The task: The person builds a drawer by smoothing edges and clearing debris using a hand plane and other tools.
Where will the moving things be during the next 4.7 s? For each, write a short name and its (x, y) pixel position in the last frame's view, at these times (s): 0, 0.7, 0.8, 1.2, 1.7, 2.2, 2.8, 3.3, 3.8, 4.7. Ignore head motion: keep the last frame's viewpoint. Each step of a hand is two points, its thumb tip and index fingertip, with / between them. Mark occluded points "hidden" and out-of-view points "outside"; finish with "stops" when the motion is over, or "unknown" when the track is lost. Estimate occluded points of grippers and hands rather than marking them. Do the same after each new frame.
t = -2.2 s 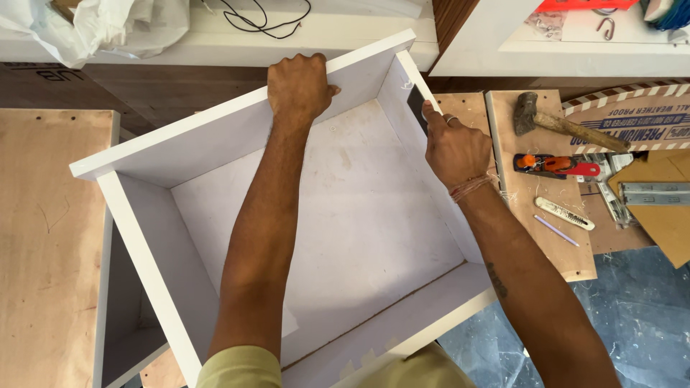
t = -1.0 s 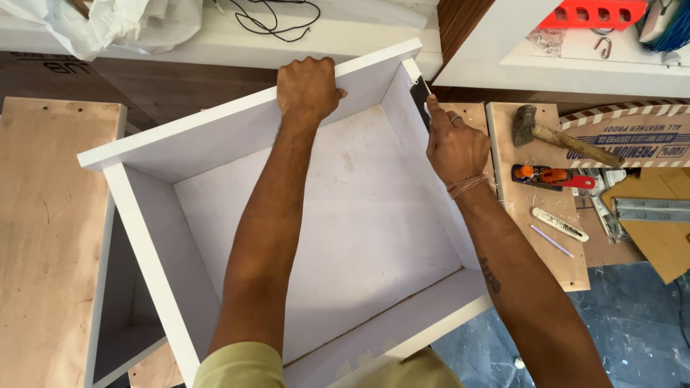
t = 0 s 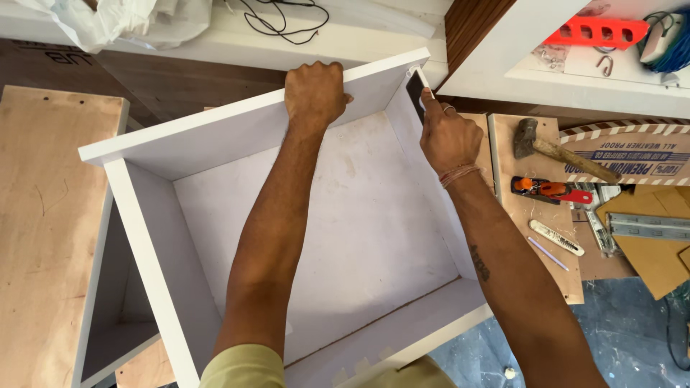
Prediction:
flat steel plane blade: (417, 97) (415, 94) (415, 97) (414, 93) (395, 142) (426, 194) (469, 194) (447, 143) (440, 146) (436, 135)
left hand: (349, 101)/(328, 90) (349, 100)/(328, 88) (350, 101)/(329, 87) (347, 104)/(329, 92) (352, 101)/(332, 87) (409, 186)/(416, 168) (346, 100)/(339, 84) (332, 111)/(315, 94) stops
right hand: (429, 113)/(426, 90) (427, 109)/(425, 87) (427, 111)/(423, 89) (424, 108)/(423, 86) (404, 153)/(401, 136) (431, 203)/(434, 183) (479, 209)/(477, 183) (457, 160)/(457, 134) (451, 162)/(450, 140) (446, 150)/(447, 129)

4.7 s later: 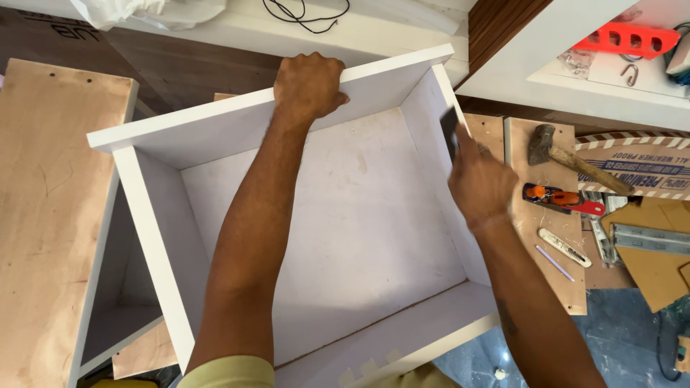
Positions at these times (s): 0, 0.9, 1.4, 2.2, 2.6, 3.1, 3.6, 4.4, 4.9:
flat steel plane blade: (451, 134) (433, 92) (434, 99) (593, 268) (603, 306) (591, 265) (607, 254) (516, 200) (486, 190)
left hand: (342, 103)/(332, 83) (341, 103)/(328, 84) (339, 103)/(327, 86) (467, 134)/(423, 101) (491, 177)/(443, 142) (487, 224)/(450, 179) (488, 247)/(453, 198) (408, 110)/(415, 43) (374, 76)/(364, 43)
right hand: (460, 151)/(463, 129) (442, 107)/(444, 84) (441, 115)/(445, 90) (602, 272)/(609, 255) (608, 313)/(613, 296) (603, 281)/(603, 259) (624, 273)/(589, 248) (519, 224)/(525, 179) (488, 219)/(489, 179)

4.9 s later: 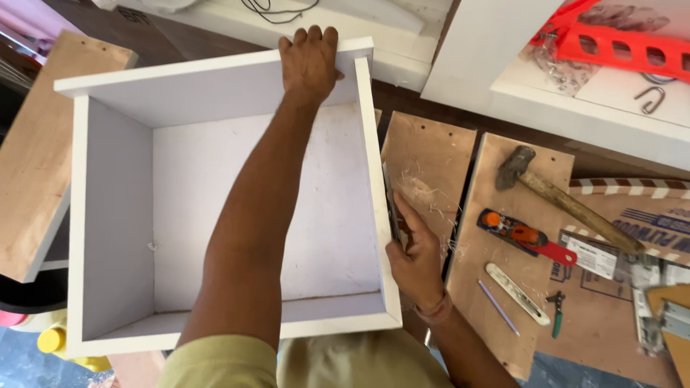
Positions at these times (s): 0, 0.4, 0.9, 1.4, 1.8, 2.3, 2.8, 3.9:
flat steel plane blade: (391, 207) (391, 217) (392, 223) (398, 222) (394, 230) (387, 208) (382, 185) (385, 192)
right hand: (389, 239)/(395, 195) (391, 254)/(395, 205) (393, 257)/(393, 206) (401, 255)/(402, 208) (398, 269)/(398, 219) (384, 233)/(383, 187) (384, 218)/(381, 171) (387, 222)/(382, 175)

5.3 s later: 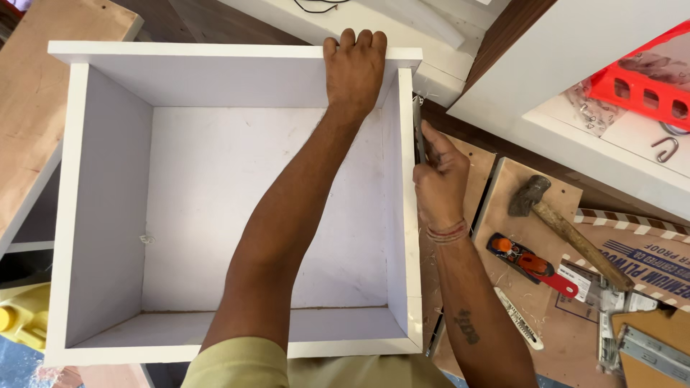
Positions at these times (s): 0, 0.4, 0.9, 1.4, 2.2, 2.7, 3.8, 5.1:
flat steel plane blade: (419, 134) (417, 119) (414, 118) (417, 133) (419, 129) (414, 104) (417, 126) (421, 132)
right hand: (417, 171)/(420, 121) (413, 158)/(416, 108) (413, 149)/(414, 103) (417, 169)/(417, 124) (423, 166)/(420, 121) (410, 139)/(411, 95) (417, 157)/(418, 113) (420, 162)/(420, 120)

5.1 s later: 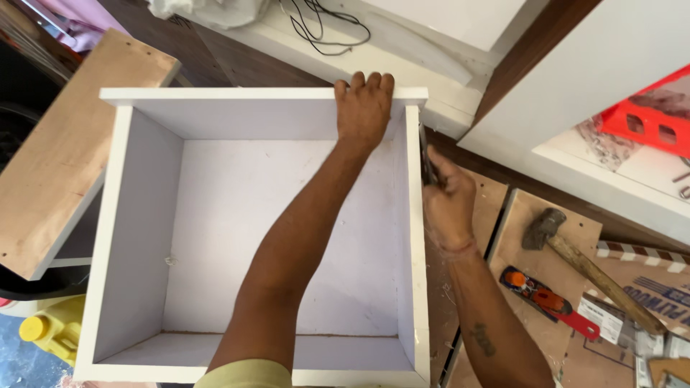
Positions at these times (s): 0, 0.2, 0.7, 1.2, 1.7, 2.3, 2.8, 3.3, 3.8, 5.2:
flat steel plane blade: (426, 157) (424, 149) (421, 137) (422, 133) (448, 157) (424, 169) (423, 150) (423, 143) (480, 238) (433, 279)
left hand: (376, 96)/(379, 87) (378, 93)/(379, 90) (375, 92)/(378, 90) (374, 94)/(379, 89) (372, 93)/(376, 90) (377, 106)/(377, 90) (374, 103)/(376, 87) (374, 93)/(377, 88) (384, 119)/(402, 70) (412, 108)/(396, 68)
right hand: (426, 186)/(425, 147) (421, 179)/(423, 139) (421, 171)/(421, 127) (421, 168)/(422, 126) (444, 173)/(450, 136) (422, 194)/(422, 160) (417, 177)/(421, 146) (424, 169)/(423, 135) (483, 255)/(490, 218) (433, 308)/(437, 266)

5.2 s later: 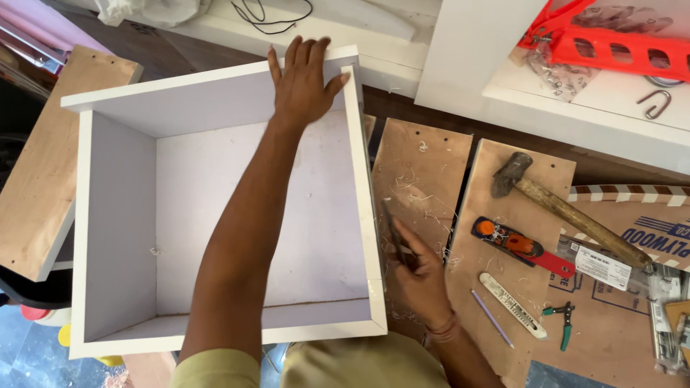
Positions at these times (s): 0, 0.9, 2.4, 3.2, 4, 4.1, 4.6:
flat steel plane blade: (395, 237) (384, 257) (381, 260) (372, 190) (375, 198) (374, 183) (372, 175)
left hand: (349, 67)/(326, 29) (358, 54)/(333, 47) (355, 55)/(330, 47) (354, 57)/(329, 45) (354, 56)/(329, 49) (356, 59)/(330, 53) (354, 56)/(327, 45)
right hand: (397, 265)/(397, 224) (385, 292)/(383, 239) (374, 278)/(380, 239) (367, 216)/(370, 178) (369, 220)/(376, 184) (374, 206)/(369, 166) (365, 192)/(367, 156)

